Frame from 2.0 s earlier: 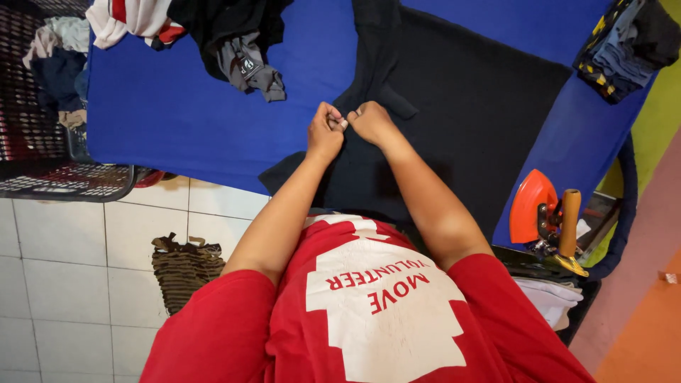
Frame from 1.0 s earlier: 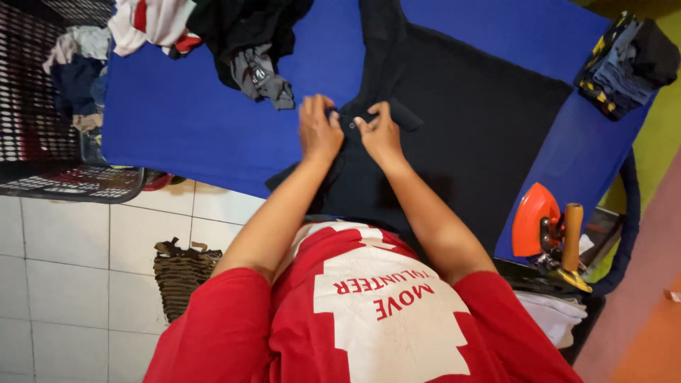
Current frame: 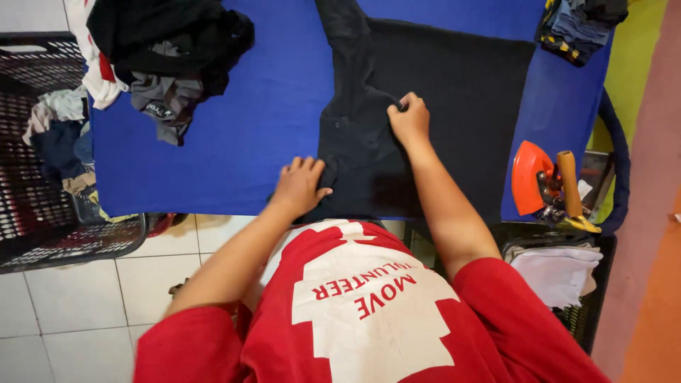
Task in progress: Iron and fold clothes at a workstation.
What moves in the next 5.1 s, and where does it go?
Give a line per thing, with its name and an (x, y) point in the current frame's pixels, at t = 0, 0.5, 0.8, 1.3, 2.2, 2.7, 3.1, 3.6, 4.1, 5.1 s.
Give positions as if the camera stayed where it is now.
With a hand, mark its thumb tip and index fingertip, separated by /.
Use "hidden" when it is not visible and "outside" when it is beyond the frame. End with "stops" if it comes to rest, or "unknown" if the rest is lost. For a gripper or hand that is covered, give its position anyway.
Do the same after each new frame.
black polo shirt with yellow lettering: (426, 122) (398, 112) (396, 107) (374, 109) (353, 130) (353, 104) (360, 106) (368, 122) (363, 122) (362, 105)
left hand: (325, 190)/(316, 166) (287, 209)/(278, 208) (275, 179)/(262, 179) (259, 176)/(243, 170) (227, 207)/(215, 198) (227, 146)/(220, 141) (228, 147)/(218, 151) (233, 123)/(223, 103) (230, 103)/(217, 93) (245, 12)/(230, 2)
right hand: (392, 106)/(403, 103) (306, 68)/(304, 50) (420, 138)/(425, 129) (471, 188)/(483, 194) (472, 221)/(467, 210) (471, 149)/(481, 158) (479, 150)/(484, 157) (476, 169)/(490, 169) (484, 168)/(500, 166) (484, 58)/(494, 44)

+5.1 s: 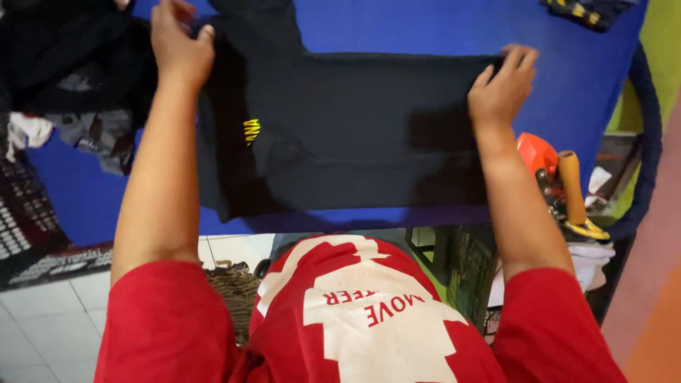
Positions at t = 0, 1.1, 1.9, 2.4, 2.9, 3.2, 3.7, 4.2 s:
black polo shirt with yellow lettering: (346, 130) (353, 125) (358, 128) (352, 119) (337, 117) (338, 119) (336, 137) (348, 149)
left hand: (206, 32)/(187, 24) (229, 112)/(206, 101) (238, 100)/(229, 88) (231, 122)/(211, 102) (218, 189)/(206, 187) (200, 188)/(187, 189) (205, 205)/(182, 203) (265, 167)/(262, 166)
right hand: (484, 69)/(495, 54) (443, 151)/(446, 131) (470, 165)/(474, 161) (485, 162)/(506, 150) (469, 175)/(480, 181) (480, 172)/(481, 180) (476, 193)/(484, 202) (304, 126)/(309, 117)

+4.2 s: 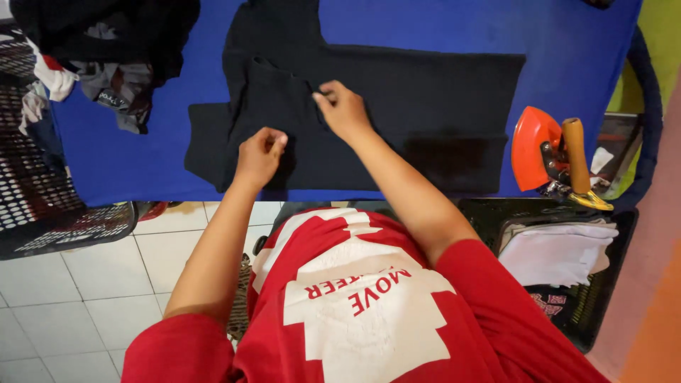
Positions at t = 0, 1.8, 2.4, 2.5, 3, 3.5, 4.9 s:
black polo shirt with yellow lettering: (362, 119) (353, 111) (343, 147) (342, 147) (336, 160) (339, 158) (363, 154)
left hand: (282, 137)/(278, 137) outside (251, 190)/(258, 185) (249, 180)/(248, 178) (235, 132)/(219, 117) (226, 134)/(200, 105) (265, 142)/(255, 147)
right hand: (320, 96)/(324, 88) (496, 48)/(502, 41) (465, 163)/(470, 156) (466, 162)/(471, 157) (451, 164)/(465, 146) (447, 166)/(466, 141) (324, 135)/(337, 125)

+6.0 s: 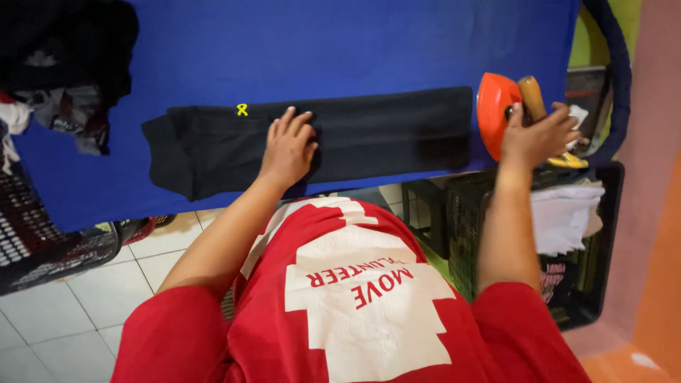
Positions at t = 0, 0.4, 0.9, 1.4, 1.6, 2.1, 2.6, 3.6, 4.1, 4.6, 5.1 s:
black polo shirt with yellow lettering: (314, 140) (320, 141) (326, 154) (325, 154) (328, 158) (344, 153) (341, 126) stops
orange steam iron with wooden handle: (508, 115) (479, 125) (337, 138) (470, 136) (485, 131) (427, 148) (413, 147) (258, 116) (231, 128) (292, 141) (512, 126)
left hand: (311, 146)/(309, 133) (184, 116)/(163, 102) (214, 140)/(211, 123) (218, 148)/(216, 125) (221, 155)/(215, 132) (214, 198)/(211, 190) (194, 201)/(191, 195) (202, 230)/(198, 231) (222, 266)/(221, 268) (225, 248)/(223, 249) (230, 235)/(226, 238)
right hand: (517, 107)/(553, 106) (476, 109)/(500, 102) (323, 124)/(342, 118) (488, 114)/(496, 122) (494, 115)/(505, 118) (432, 162)/(428, 148) (417, 148)/(421, 142) (249, 116)/(255, 111) (232, 144)/(234, 134) (299, 144)/(297, 134) (521, 107)/(532, 115)

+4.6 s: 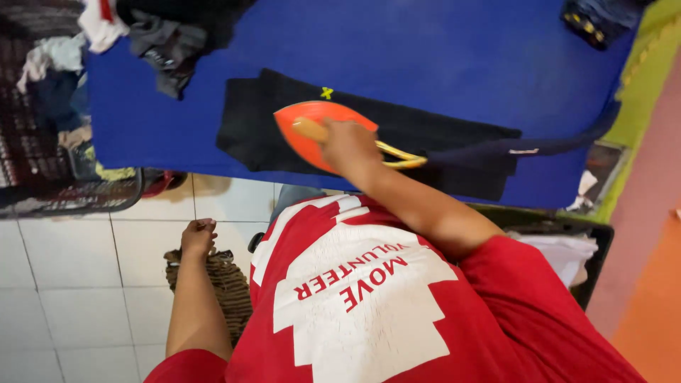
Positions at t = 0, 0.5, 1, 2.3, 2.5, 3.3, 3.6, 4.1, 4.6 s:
black polo shirt with yellow lettering: (378, 136) (378, 136) (328, 145) (310, 156) (313, 153) (389, 149) (377, 143) (384, 142) (384, 142)
orange steam iron with wooden handle: (323, 135) (534, 173) (545, 173) (545, 173) (545, 173) (546, 170) (535, 173) (392, 143) (442, 139)
left hand: (214, 222)/(211, 223) (223, 211)/(218, 213) (266, 183)/(255, 184) (271, 141)/(258, 127) (262, 138)/(238, 116) (329, 178)/(335, 141) (332, 181)/(346, 116) (306, 171)/(279, 136) (261, 171)/(240, 152)
right hand: (327, 139)/(326, 129) (541, 156)/(549, 166) (464, 167)/(487, 175) (371, 170)/(370, 172) (389, 159)/(396, 160) (537, 160)/(553, 167) (551, 161)/(579, 166) (399, 132)/(426, 128) (457, 126)/(467, 130)

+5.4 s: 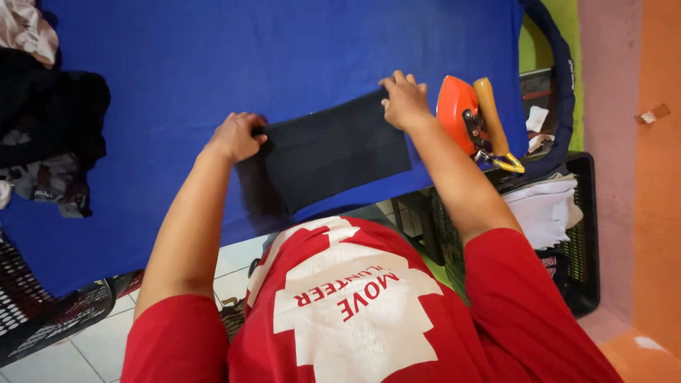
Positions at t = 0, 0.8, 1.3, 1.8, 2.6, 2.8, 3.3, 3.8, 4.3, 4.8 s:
black polo shirt with yellow lettering: (330, 149) (306, 138) (299, 152) (298, 147) (302, 145) (293, 146) stops
left hand: (263, 136)/(261, 121) (243, 186)/(253, 176) (229, 156)/(204, 155) (242, 163)/(218, 160) (225, 148)/(225, 161) (226, 153)/(223, 164) (218, 170)/(219, 163) (222, 170)/(228, 168) (218, 158)/(214, 169) (232, 171)/(218, 166)
right hand: (388, 97)/(385, 79) (390, 189)/(384, 182) (259, 117)/(265, 111) (245, 119)/(260, 96) (224, 121)/(224, 90) (240, 102)/(240, 93) (244, 86)/(239, 90) (243, 83)/(248, 91) (241, 77)/(256, 71) (257, 101)/(246, 89)

